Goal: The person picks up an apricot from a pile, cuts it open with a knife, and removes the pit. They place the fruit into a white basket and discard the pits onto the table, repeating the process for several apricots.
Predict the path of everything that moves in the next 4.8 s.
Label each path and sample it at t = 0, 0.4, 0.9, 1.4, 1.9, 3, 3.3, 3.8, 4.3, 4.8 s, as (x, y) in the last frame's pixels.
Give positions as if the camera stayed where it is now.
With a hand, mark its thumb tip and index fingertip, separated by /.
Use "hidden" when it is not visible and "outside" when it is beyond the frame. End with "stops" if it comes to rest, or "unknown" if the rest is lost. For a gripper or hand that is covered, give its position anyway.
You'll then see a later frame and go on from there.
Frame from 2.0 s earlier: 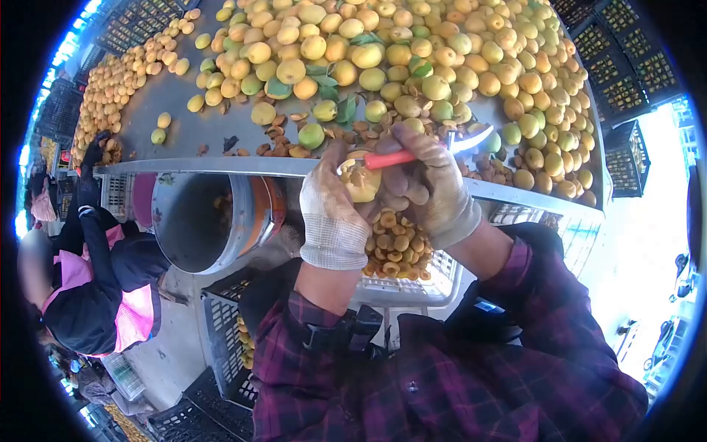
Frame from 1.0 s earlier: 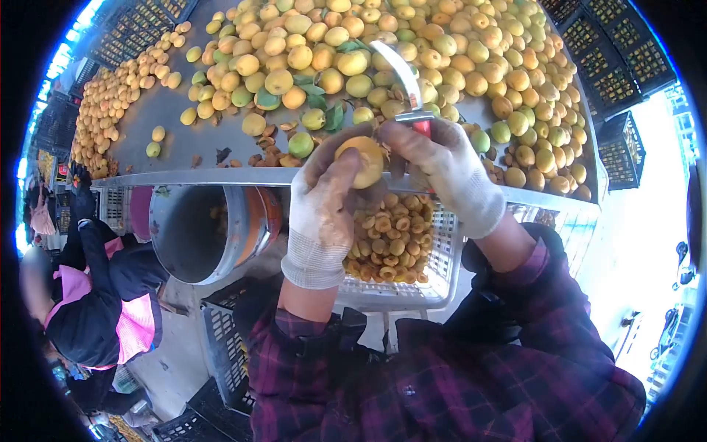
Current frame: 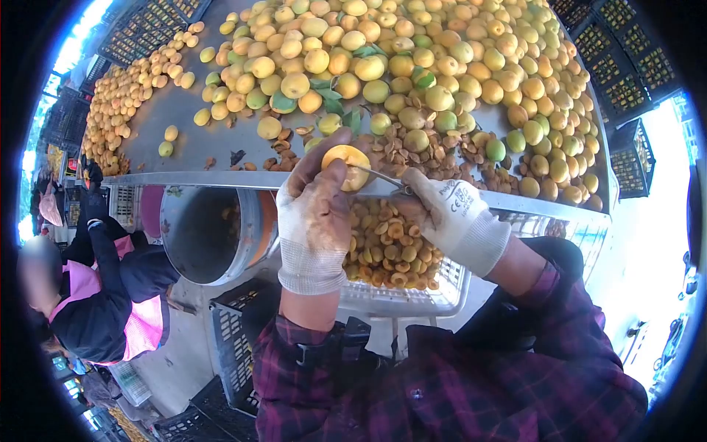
curved knife with red handle: (395, 183) (379, 190) (427, 194) (414, 154) (448, 150) (431, 148) (417, 190) (403, 202) (397, 213) (392, 231)
yellow apricot: (346, 168) (348, 177) (354, 214) (404, 208) (373, 199) (388, 181) (365, 176) (376, 189) (369, 204) (364, 225)
left hand: (339, 164)/(343, 138) (346, 185)/(339, 144) (350, 234)/(351, 164) (402, 212)/(388, 170) (372, 217)/(369, 151) (399, 200)/(385, 163) (365, 190)/(359, 162) (378, 200)/(376, 175) (368, 218)/(371, 193) (364, 240)/(368, 217)
right hand: (406, 209)/(410, 190) (385, 217)/(387, 198) (421, 224)/(428, 201) (403, 196)/(391, 192) (463, 192)/(426, 177) (408, 185)/(400, 201) (409, 217)/(419, 200) (401, 226)/(423, 204) (402, 229)/(414, 205) (391, 246)/(400, 221)

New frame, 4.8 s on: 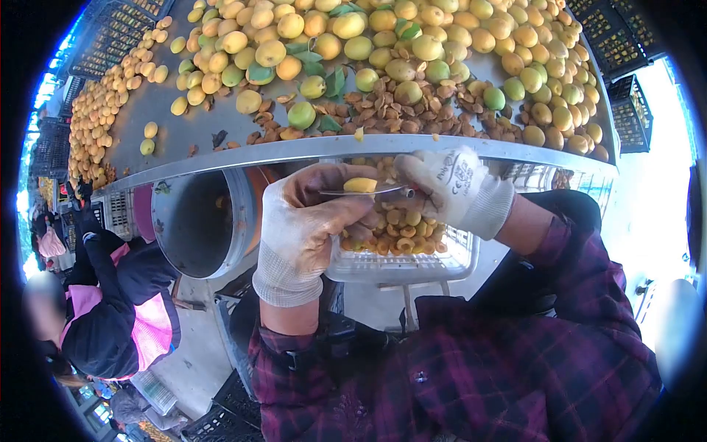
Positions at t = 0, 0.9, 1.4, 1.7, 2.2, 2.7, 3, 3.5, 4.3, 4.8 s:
curved knife with red handle: (393, 191) (394, 203) (420, 187) (410, 184) (440, 96) (457, 60) (449, 55) (430, 48) outside (308, 36)
yellow apricot: (360, 186) (365, 203) (381, 225) (397, 219) (406, 253) (276, 237) (196, 232) (192, 221) hidden hidden
left hand: (363, 202)/(365, 176) (366, 219)/(369, 199) (383, 238)/(387, 200) (400, 233)/(399, 207) (414, 264)/(412, 244) (283, 253)/(283, 225) (201, 246)/(198, 221) (195, 232)/(192, 204) (331, 97)/(320, 75) (327, 112)/(323, 93)
right hand: (394, 208)/(400, 178) (401, 225)/(401, 200) (424, 206)/(439, 189) (411, 204)/(424, 186) (443, 163)/(425, 148) (444, 95)/(439, 106) (436, 92)/(441, 108) (410, 82)/(415, 99) (367, 5)/(379, 2) (340, 49)/(296, 9)

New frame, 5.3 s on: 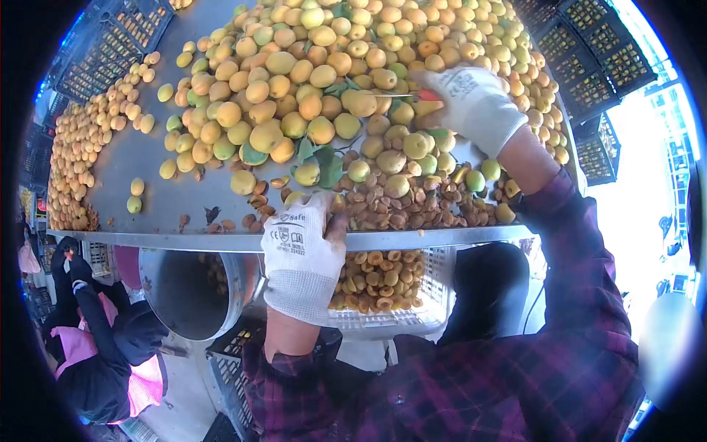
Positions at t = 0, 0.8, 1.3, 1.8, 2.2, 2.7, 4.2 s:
curved knife with red handle: (407, 95) (437, 130) (419, 128) (264, 159) (344, 99) (164, 182) (180, 144)
left hand: (336, 219)/(330, 199) (326, 214)/(320, 197) (323, 214)/(317, 199) (331, 226)/(316, 217) (338, 232)/(324, 228) (327, 259)/(322, 247) (330, 260)/(324, 247)
right hand: (431, 119)/(418, 88) (431, 154)/(422, 119) (425, 143)/(426, 124) (282, 155)/(264, 139) (348, 121)/(344, 100) (172, 179)/(164, 171) (187, 145)/(185, 128)

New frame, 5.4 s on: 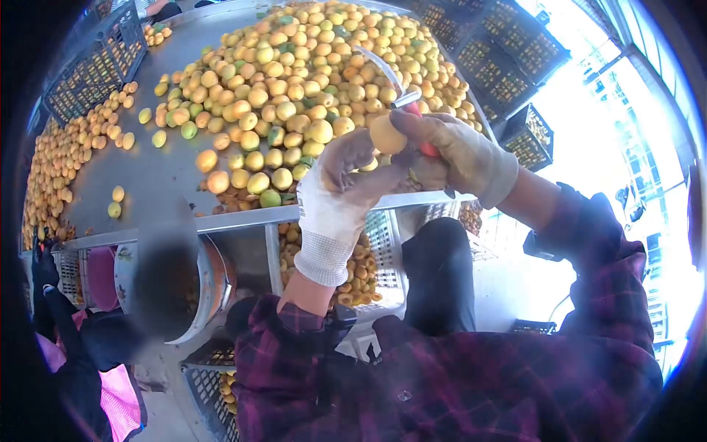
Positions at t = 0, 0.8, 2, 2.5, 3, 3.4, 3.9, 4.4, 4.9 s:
curved knife with red handle: (403, 95) (308, 138) (309, 178) (288, 183) (286, 194) (328, 185) (331, 142) (343, 145) (352, 150)
yellow-orange apricot: (388, 134) (296, 160) (267, 169) (266, 167) (270, 175) (252, 169) (314, 186) (324, 189) (323, 186)
left hand: (396, 172)/(374, 137) (301, 180)/(286, 146) (272, 175)/(257, 159) (269, 172)/(258, 167) (281, 174)/(272, 181) (262, 172)/(260, 171) (328, 188)/(320, 180) (314, 193)/(315, 184) (338, 193)/(326, 166)
right hand: (409, 122)/(396, 160) (305, 167)/(300, 161) (315, 190)/(320, 198) (289, 202)/(291, 205) (291, 205)/(293, 221) (332, 194)/(336, 214) (332, 166)/(325, 178) (343, 167)/(341, 187) (340, 175)/(332, 176)

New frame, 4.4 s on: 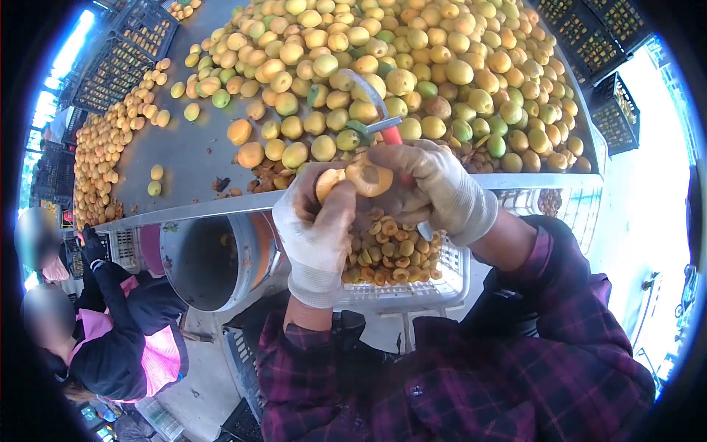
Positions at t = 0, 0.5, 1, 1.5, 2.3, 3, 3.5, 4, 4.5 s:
curved knife with red handle: (383, 117) (397, 123) (527, 69) (486, 92) (415, 72) (390, 78) (429, 68) (395, 52) (395, 100)
yellow-orange apricot: (356, 179) (355, 175) (358, 174) (373, 183) (360, 201) (380, 214) (359, 184) (350, 170) hidden
left hand: (342, 185)/(347, 170) (374, 188)/(363, 144) (377, 186)/(361, 146) (391, 188)/(380, 161) (380, 209)/(372, 183) (396, 215)/(394, 196) (382, 180)/(371, 166) (338, 169)/(346, 152) (390, 218)/(389, 186)
right hand: (383, 149)/(380, 177) (377, 162)/(369, 160) (486, 54)/(478, 119) (439, 73)/(428, 154) (389, 77)/(403, 150) (374, 92)/(414, 156) (395, 64)/(401, 132) (370, 70)/(372, 104) (398, 124)/(406, 107)

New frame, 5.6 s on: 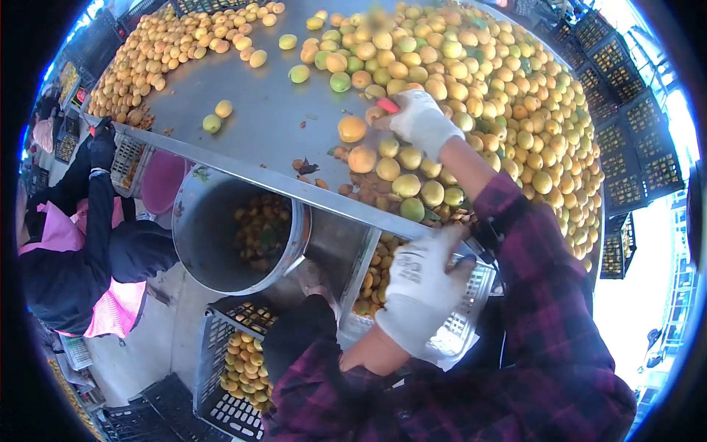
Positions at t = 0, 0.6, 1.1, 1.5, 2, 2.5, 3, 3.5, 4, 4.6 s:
curved knife with red handle: (382, 103) (521, 187) (556, 184) (502, 182) (532, 196) (504, 224) (489, 230) (470, 224) (470, 217) (522, 222)
orange apricot: hidden (494, 235) (531, 230) (488, 227) (485, 203) (474, 198) (471, 202) (468, 206) (465, 205) (428, 186)
left hand: (466, 263)/(461, 229) (498, 251)/(493, 204) (522, 253)/(533, 212) (493, 248)/(499, 210) (491, 220)/(482, 184) (488, 212)/(471, 178) (489, 213)/(470, 192) (485, 211)/(464, 206) (487, 204)/(467, 204) (447, 190)/(440, 198)
right hand: (377, 128)/(386, 116) (506, 225)/(497, 224) (550, 233)/(539, 236) (497, 220)/(490, 215) (540, 215)/(523, 228) (515, 247)/(498, 248) (499, 249)/(483, 254) (468, 249)/(460, 249) (473, 246)/(459, 244) (517, 241)/(505, 238)

